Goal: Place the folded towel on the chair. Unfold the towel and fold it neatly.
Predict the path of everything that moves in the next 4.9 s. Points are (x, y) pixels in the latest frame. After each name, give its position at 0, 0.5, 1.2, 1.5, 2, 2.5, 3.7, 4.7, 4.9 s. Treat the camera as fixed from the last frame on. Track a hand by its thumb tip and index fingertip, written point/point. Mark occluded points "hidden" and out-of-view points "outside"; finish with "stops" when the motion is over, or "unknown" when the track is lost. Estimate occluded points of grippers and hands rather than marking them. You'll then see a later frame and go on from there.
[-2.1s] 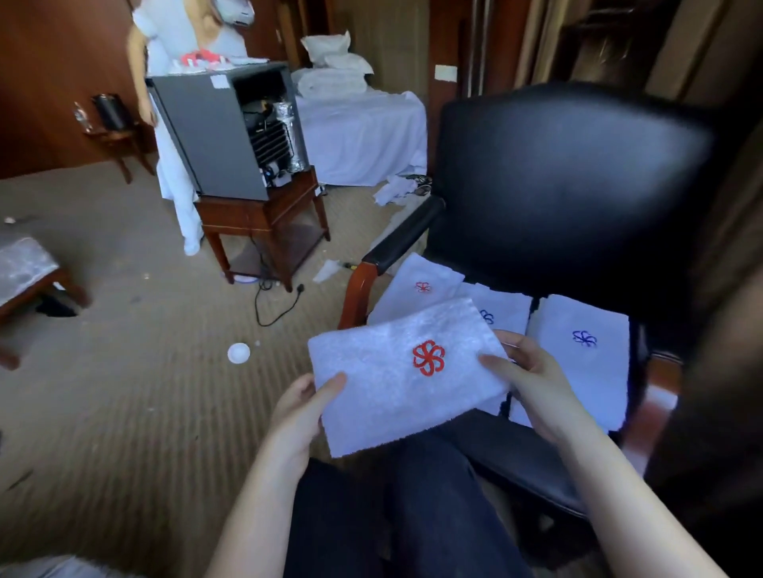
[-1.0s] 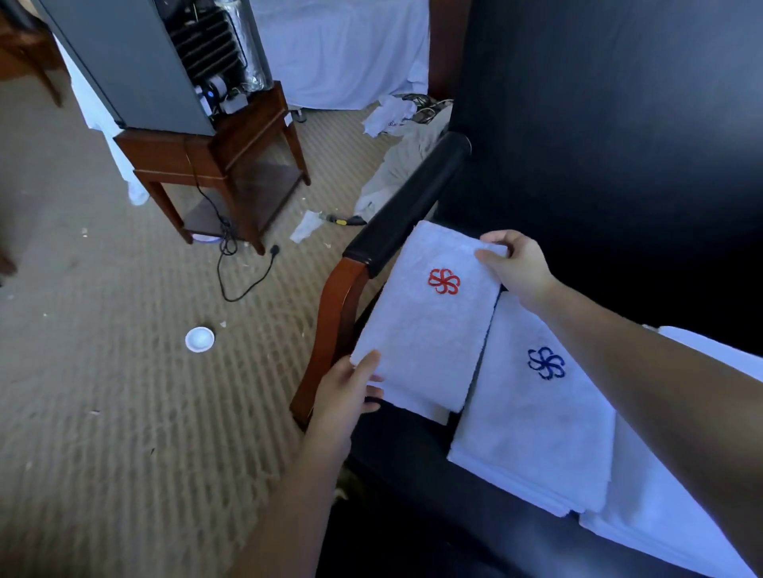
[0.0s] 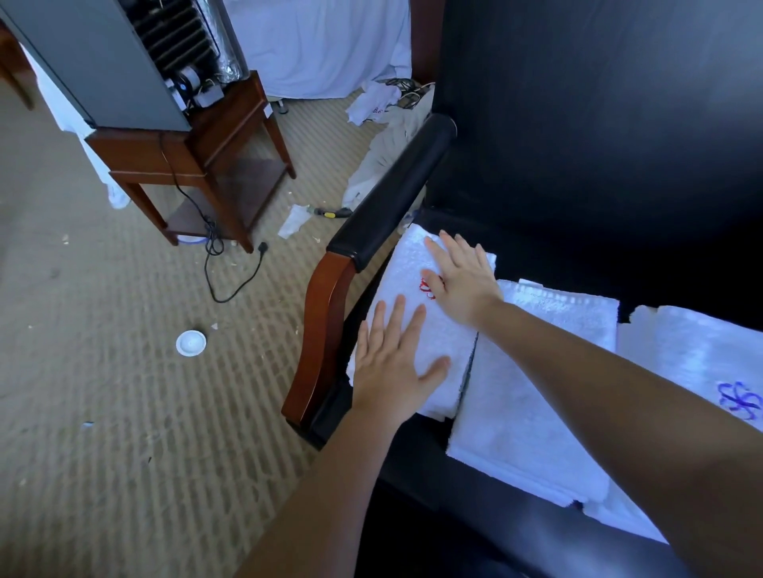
left hand: (446, 357)/(418, 302) (383, 342)/(370, 295) outside unknown
right hand: (429, 268)/(432, 237) (457, 266)/(453, 242) (570, 560)/(554, 442) outside unknown

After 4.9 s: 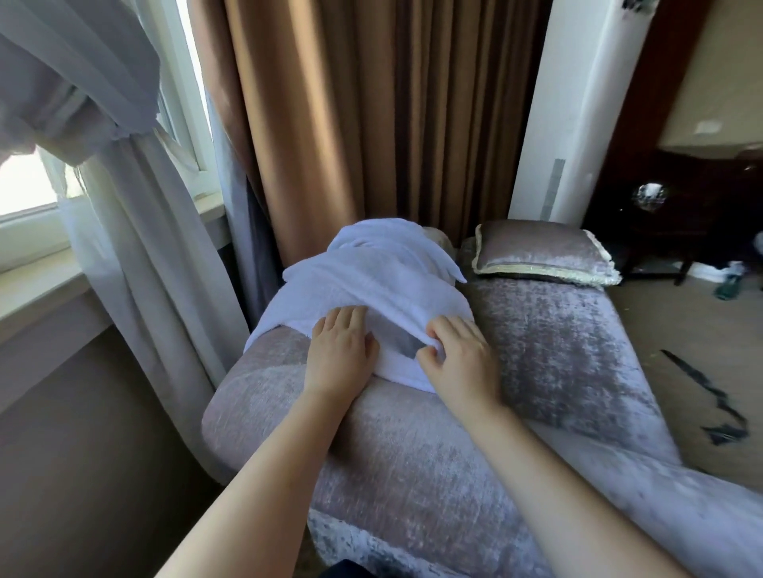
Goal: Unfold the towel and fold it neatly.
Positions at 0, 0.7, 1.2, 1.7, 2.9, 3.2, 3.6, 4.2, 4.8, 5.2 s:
long white towel with red flower: (379, 290) (406, 427) (412, 434) (423, 513) (473, 343) (513, 388) (572, 527) (635, 568) (504, 457) (488, 474)
left hand: (364, 337)/(361, 319) (367, 477)/(362, 474) (384, 372)/(392, 339) (368, 398)/(369, 380) (276, 172)/(250, 184) (234, 121)/(217, 129) (78, 98)/(94, 98) (83, 87)/(67, 65) (342, 271)/(327, 234) (424, 334)/(416, 302)
right hand: (438, 347)/(436, 346) (544, 538)/(539, 542) (543, 428)/(513, 402) outside/(481, 548) outside outside unknown

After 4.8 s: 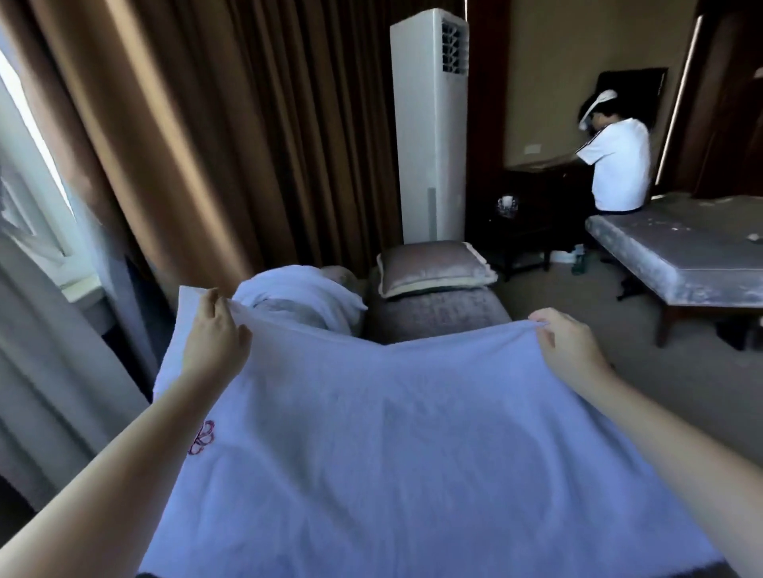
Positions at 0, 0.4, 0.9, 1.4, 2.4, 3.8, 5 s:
long white towel with red flower: (405, 447) (401, 466) (403, 488) (418, 508) (439, 528) (431, 534) (424, 422)
left hand: (238, 328)/(217, 297) (325, 365)/(313, 339) (484, 431)/(465, 417) (480, 430)/(467, 431) (495, 544)/(495, 527) (397, 576)/(402, 551) (379, 379)/(392, 371)
right hand: (549, 329)/(535, 320) (556, 370)/(536, 359) (735, 516)/(715, 497) (717, 568)/(735, 499) outside/(754, 576) outside (649, 407)/(653, 400)

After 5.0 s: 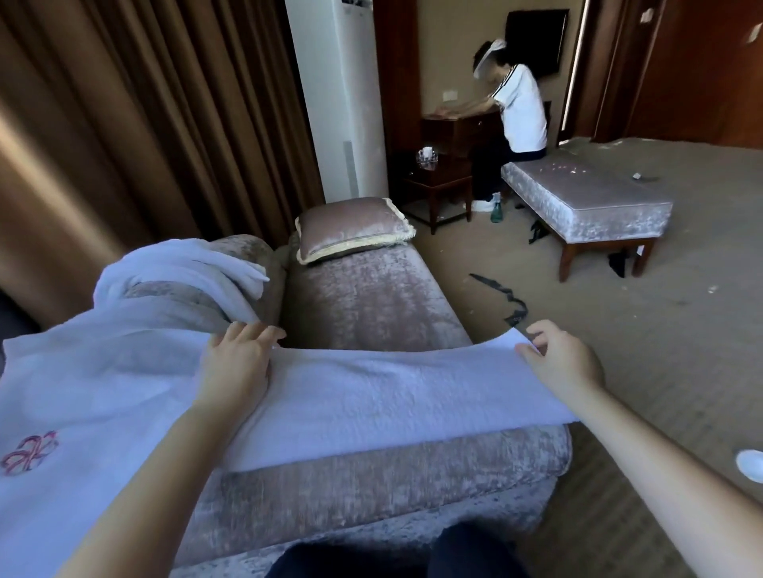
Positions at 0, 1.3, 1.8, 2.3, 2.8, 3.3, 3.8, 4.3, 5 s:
long white towel with red flower: (286, 403) (256, 435) (279, 424) (277, 403) (237, 436) (237, 436) (218, 444) (164, 437) (203, 441)
left hand: (256, 358)/(272, 347) (327, 464)/(311, 473) (340, 356)/(336, 359) (344, 343)/(343, 341) (394, 401)/(392, 385) outside outside outside outside
right hand: (524, 345)/(528, 338) (500, 445)/(500, 448) (506, 343)/(491, 333) (503, 333)/(504, 331) (458, 379)/(449, 358) (191, 468)/(178, 476) (156, 494)/(106, 497) (60, 375)/(72, 358) (125, 363)/(126, 358)

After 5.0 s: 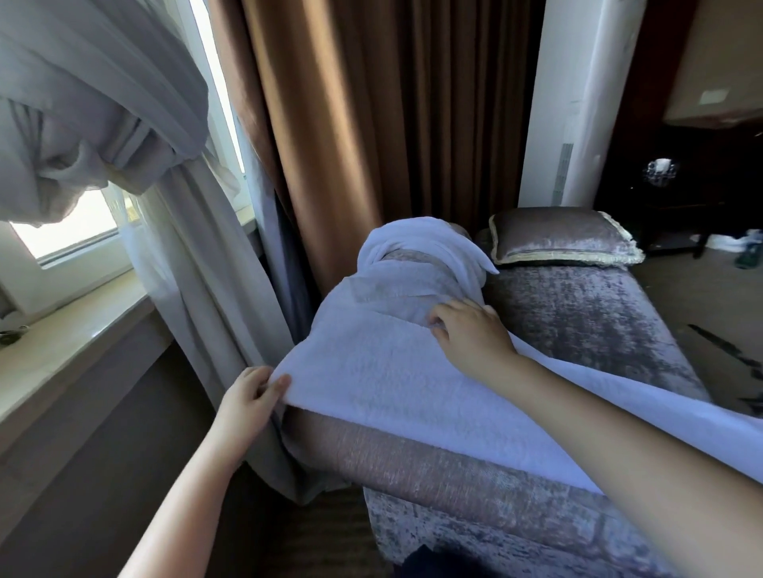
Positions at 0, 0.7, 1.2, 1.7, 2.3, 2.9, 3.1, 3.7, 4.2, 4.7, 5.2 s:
long white towel with red flower: (519, 417) (575, 432) (587, 445) (568, 419) (553, 421) (555, 434) (554, 434) (584, 440) (582, 443) (593, 440) (596, 434)
left hand: (284, 374)/(284, 393) (288, 364)/(295, 379) (320, 350)/(310, 326) (385, 283)/(388, 277) (360, 292)/(363, 286) (324, 377)/(327, 383) (318, 390)/(321, 396) (316, 386)/(320, 377) (508, 422)/(501, 409) (673, 518)/(659, 492) (623, 503)/(653, 498)
right hand: (434, 319)/(429, 315) (485, 438)/(504, 441) (525, 403)/(522, 402) (498, 327)/(499, 331) (493, 325)/(491, 325) (442, 417)/(466, 419) (446, 432)/(469, 433) (544, 451)/(564, 462) (729, 475)/(703, 462) outside outside

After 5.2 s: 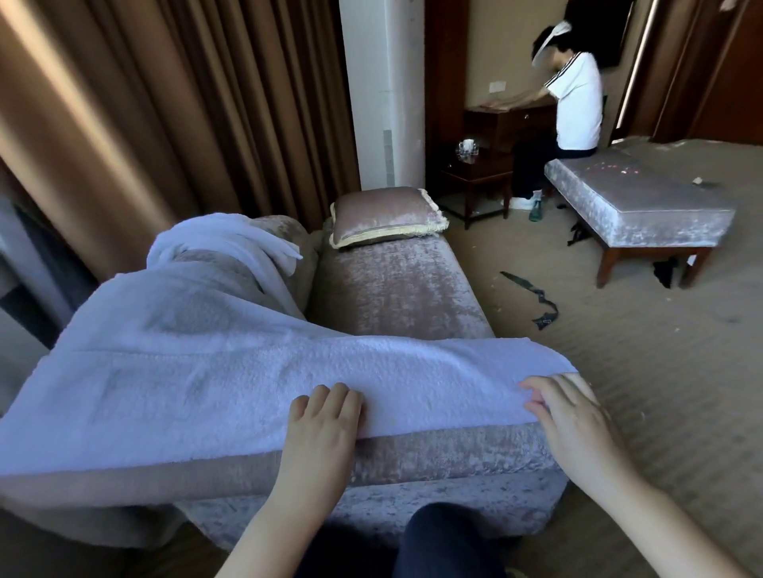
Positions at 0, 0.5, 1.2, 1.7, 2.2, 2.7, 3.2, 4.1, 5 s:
long white towel with red flower: (298, 384) (309, 388) (319, 387) (322, 392) (337, 401) (339, 402) (332, 366) (284, 398) (293, 401)
left hand: (324, 433)/(351, 420) (355, 438)/(355, 433) (370, 400)/(371, 398) (359, 344)/(355, 346) (368, 308)/(362, 310) (375, 308)/(365, 316) (371, 258)/(361, 269) (360, 439)/(356, 443) (407, 376)/(397, 355)
right hand: (525, 398)/(525, 386) (545, 438)/(540, 415) (559, 428)/(547, 425) (533, 352)/(528, 359) (457, 291)/(443, 288) (452, 296)/(437, 291) (453, 303)/(447, 300) (619, 435)/(596, 435) (496, 371)/(503, 356)

